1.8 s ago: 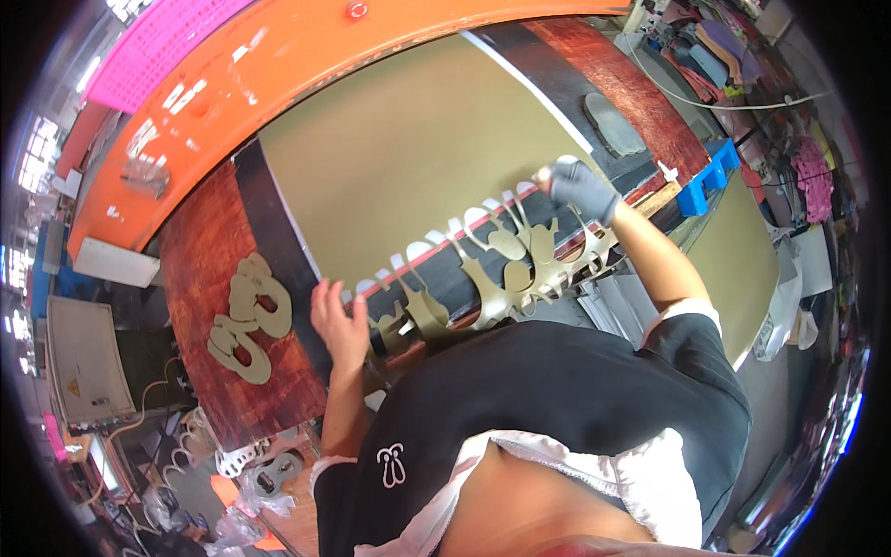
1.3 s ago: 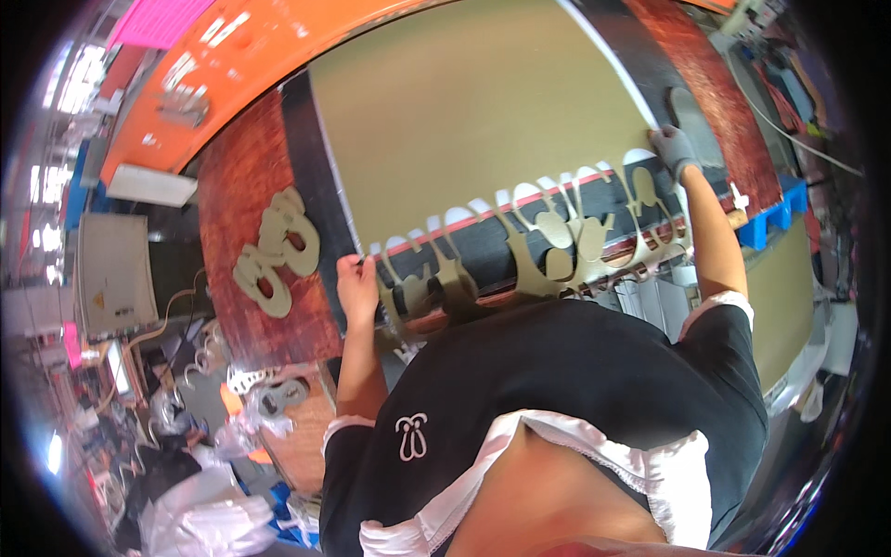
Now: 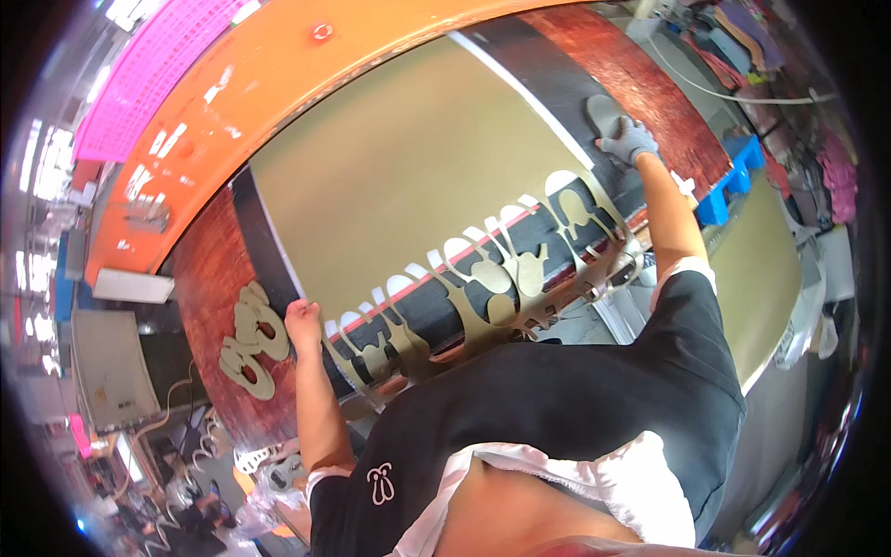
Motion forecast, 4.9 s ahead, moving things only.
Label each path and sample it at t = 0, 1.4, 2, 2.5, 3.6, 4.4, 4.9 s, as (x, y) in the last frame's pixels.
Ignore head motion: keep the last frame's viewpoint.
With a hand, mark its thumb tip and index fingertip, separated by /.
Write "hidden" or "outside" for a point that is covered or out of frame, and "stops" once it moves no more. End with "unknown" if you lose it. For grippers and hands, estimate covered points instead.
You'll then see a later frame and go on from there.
grey metal cutting die: (608, 123) (291, 291) stops
olive green sheet with cutouts: (418, 195) (357, 232) stops
red wooden sliding board with black mat: (216, 285) (216, 285) (216, 285) (216, 285) (183, 400) (192, 439) (241, 504)
left hand: (311, 302)/(306, 301) (210, 381)/(204, 374) (187, 335)/(191, 325) (216, 403)/(215, 397) (218, 386)/(217, 389) (233, 398)/(232, 395) (299, 473)/(297, 475)
right hand: (599, 145)/(627, 122) (244, 395)/(220, 367) (230, 380)/(211, 362) (234, 370)/(225, 349) (499, 105)/(488, 101) (480, 260)/(490, 249) (538, 375)/(543, 365)

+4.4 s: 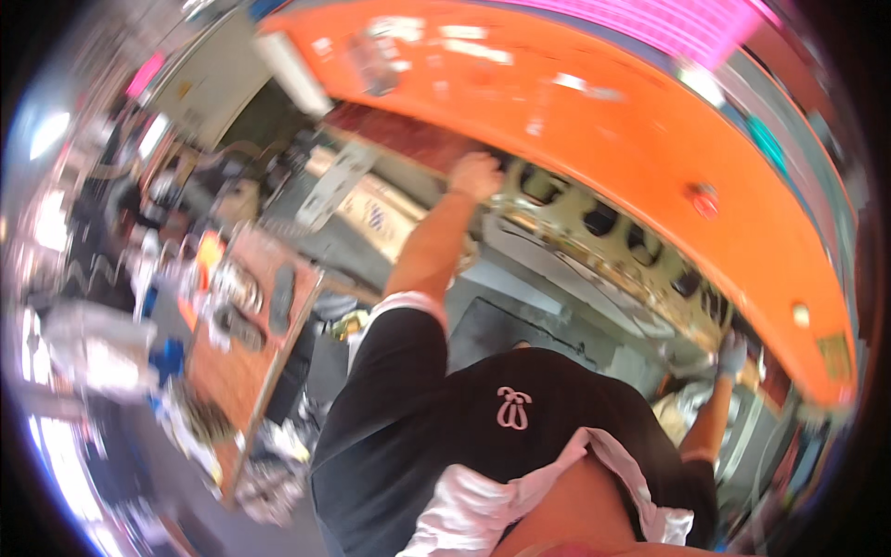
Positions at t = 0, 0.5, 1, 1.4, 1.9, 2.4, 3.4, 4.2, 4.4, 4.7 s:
grey metal cutting die: (528, 188) (528, 188) (528, 188) (522, 197) (569, 209) (576, 217) (566, 176) stops
red wooden sliding board with black mat: (397, 136) (352, 237) (432, 97) (432, 97) (432, 97) (432, 97) (423, 136) (438, 157) (418, 162) (402, 163)
left hand: (497, 180)/(490, 178) (442, 298)/(433, 297) (455, 209)/(453, 207) (484, 205)/(483, 196) (485, 207)/(483, 201) (484, 206)/(483, 200) (447, 254)/(441, 258) (504, 195)/(491, 199) (503, 205)/(492, 204) (488, 209)/(481, 208)
right hand: (730, 335)/(730, 336) (682, 428)/(682, 427) (648, 256)/(667, 255) (509, 161)/(541, 152) (548, 163)/(565, 156) (554, 178)/(578, 169) (634, 346)/(640, 346) (706, 324)/(707, 329) (703, 332)/(703, 336) (692, 344)/(692, 347)

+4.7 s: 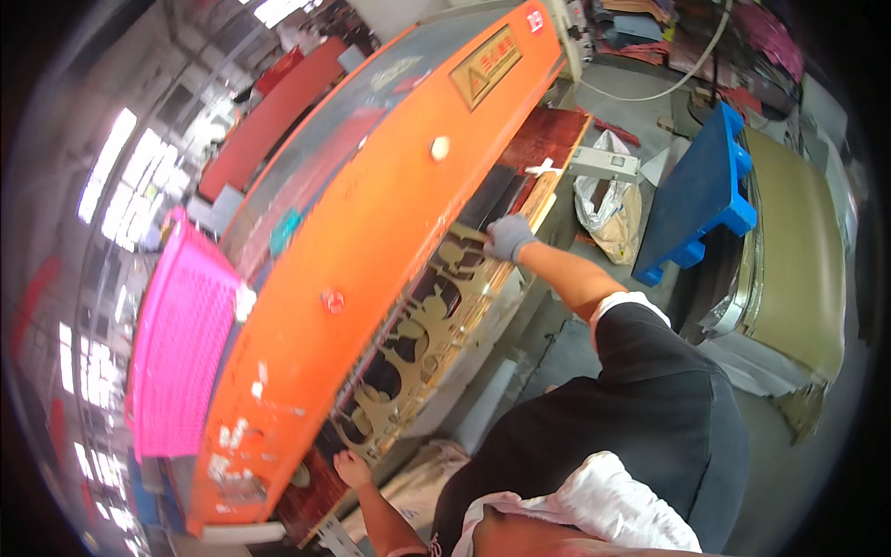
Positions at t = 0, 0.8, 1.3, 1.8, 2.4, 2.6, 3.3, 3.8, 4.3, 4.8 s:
grey metal cutting die: (367, 356) (367, 356) (379, 367) (397, 333) (395, 337) (394, 341) (380, 335) (379, 340) (378, 343) (371, 347)
red wooden sliding board with black mat: (313, 494) (269, 441) stops
left hand: (348, 451)/(348, 455) (292, 444)/(293, 445) (320, 450)/(315, 448) (314, 455)/(309, 452) (319, 456)/(315, 454) (321, 456)/(317, 454) stops
right hand: (488, 246)/(496, 242) (328, 316)/(332, 291) (302, 379)/(307, 355) (320, 358)/(323, 329) (326, 359)/(328, 329) (323, 344)/(329, 311) (382, 367)/(355, 335) (369, 365)/(359, 328) (334, 357)/(338, 330) (333, 360)/(337, 335)

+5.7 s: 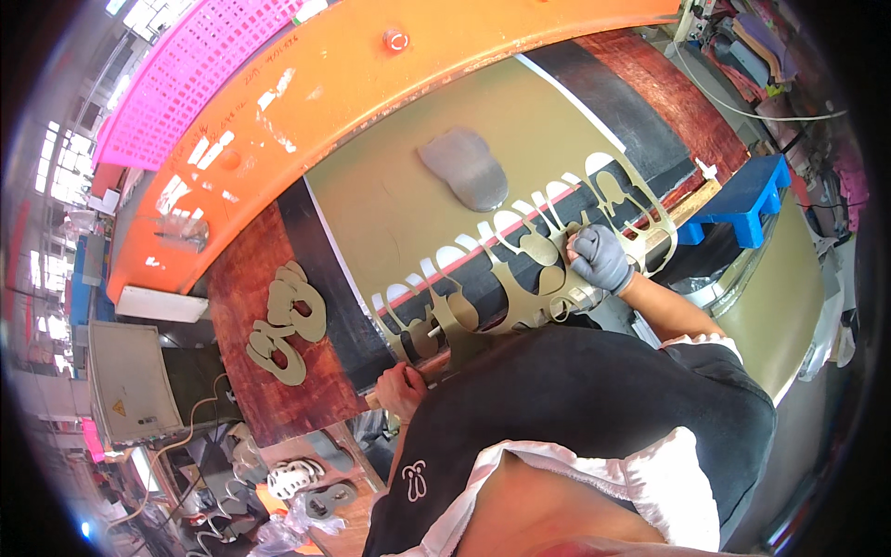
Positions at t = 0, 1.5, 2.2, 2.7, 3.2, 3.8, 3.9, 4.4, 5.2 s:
grey metal cutting die: (464, 167) (464, 167) (464, 167) (464, 167) (471, 151) (512, 125) (511, 126) (513, 129) (522, 119)
red wooden sliding board with black mat: (248, 278) (268, 285) (280, 340) (256, 256) stops
left hand: (408, 372)/(404, 368) (356, 204)/(352, 211) (388, 303)/(386, 309) (361, 272)/(348, 269) (381, 267)/(366, 260) (381, 263)/(368, 258) (381, 264)/(368, 259) (379, 262)/(366, 256) (403, 328)/(390, 328)
right hand: (571, 259)/(574, 252) (588, 78)/(596, 83) (635, 141)/(641, 152) (517, 108)/(523, 83) (447, 152)/(449, 114) (489, 132)/(485, 96) (489, 131)/(485, 96) (488, 125)/(491, 92) (618, 187)/(622, 188)

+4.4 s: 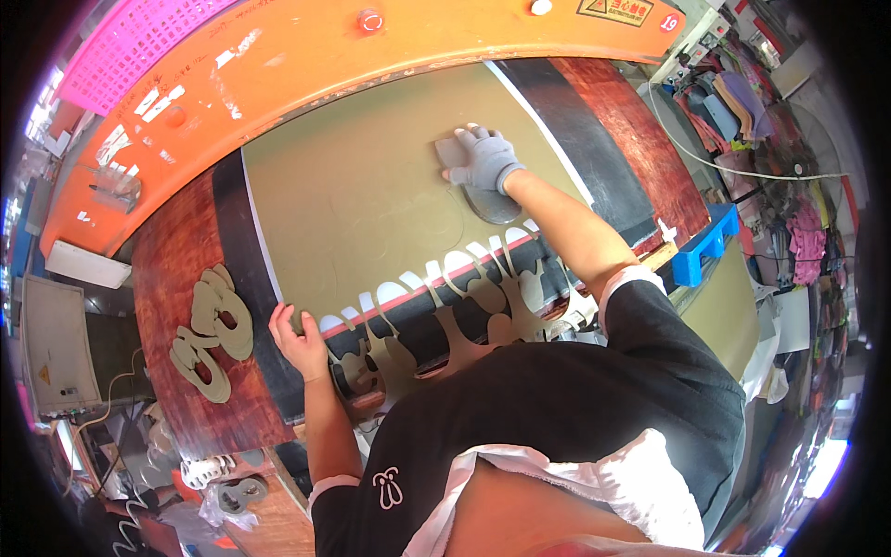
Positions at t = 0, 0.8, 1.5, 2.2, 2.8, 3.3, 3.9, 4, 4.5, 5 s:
grey metal cutting die: (479, 180) (492, 168) (492, 168) (492, 168) (492, 168) (492, 168) (539, 204) (536, 200) (570, 224) (574, 218)
red wooden sliding board with black mat: (177, 265) (177, 289) (181, 370) (204, 375) (234, 451) (184, 318) (199, 335) (194, 329) (190, 322) (190, 322)
left hand: (304, 315)/(291, 307) (327, 390)/(313, 386) (276, 327)/(279, 342) (282, 305)/(280, 322) (337, 401)/(334, 412) (361, 418)/(363, 429) (379, 446)/(382, 458) (377, 449)/(380, 460) (370, 425)/(369, 424) (534, 241)/(511, 215)
right hand: (452, 169)/(464, 128) (580, 270)/(584, 270) (624, 108)/(615, 114) (609, 173)/(606, 178) (643, 250)/(643, 255) (598, 215)/(600, 188) (542, 231)/(532, 169) (558, 238)/(530, 192) (591, 279)/(600, 231) (576, 270)/(596, 227)

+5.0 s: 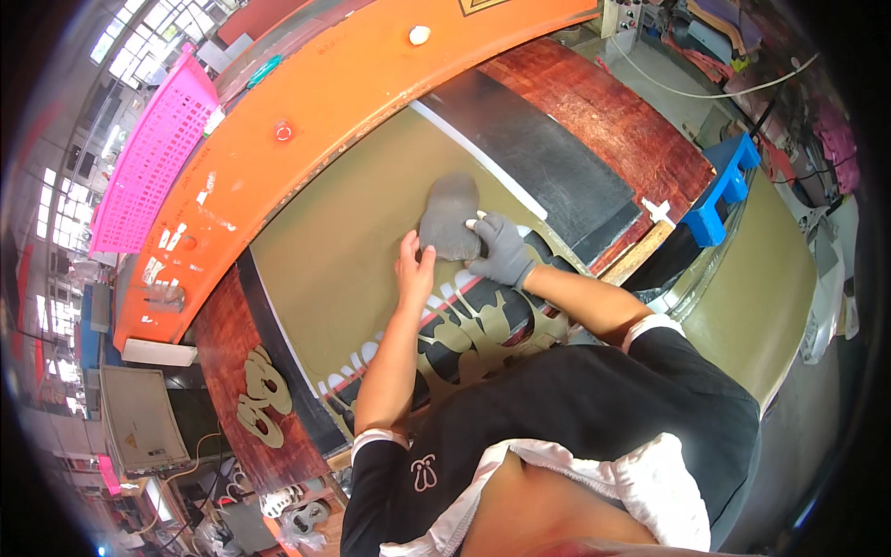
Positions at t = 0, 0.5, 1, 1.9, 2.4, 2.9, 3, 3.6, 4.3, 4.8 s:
grey metal cutting die: (451, 217) (470, 205) (471, 198) (464, 196) stops
red wooden sliding board with black mat: (226, 348) (226, 348) (226, 348) (226, 348) (226, 346) (253, 436) (256, 442) (259, 423) (262, 442) (237, 412)
left hand: (431, 247)/(414, 232) (469, 259)/(441, 232) (478, 250)/(448, 220) (423, 380)/(419, 362) (417, 398)/(412, 387) (410, 374)/(401, 376) (409, 369)/(399, 376) (379, 348)/(375, 357) (391, 370)/(384, 377) (424, 416)/(416, 423)
right hand: (469, 262)/(468, 218) (512, 230)/(499, 196) (514, 222)/(501, 192) (546, 183)/(537, 172) (588, 257)/(587, 246) (570, 245)/(571, 239) (561, 238)/(562, 231) (529, 214)/(530, 213) (539, 270)/(543, 257) (567, 307)/(580, 289)

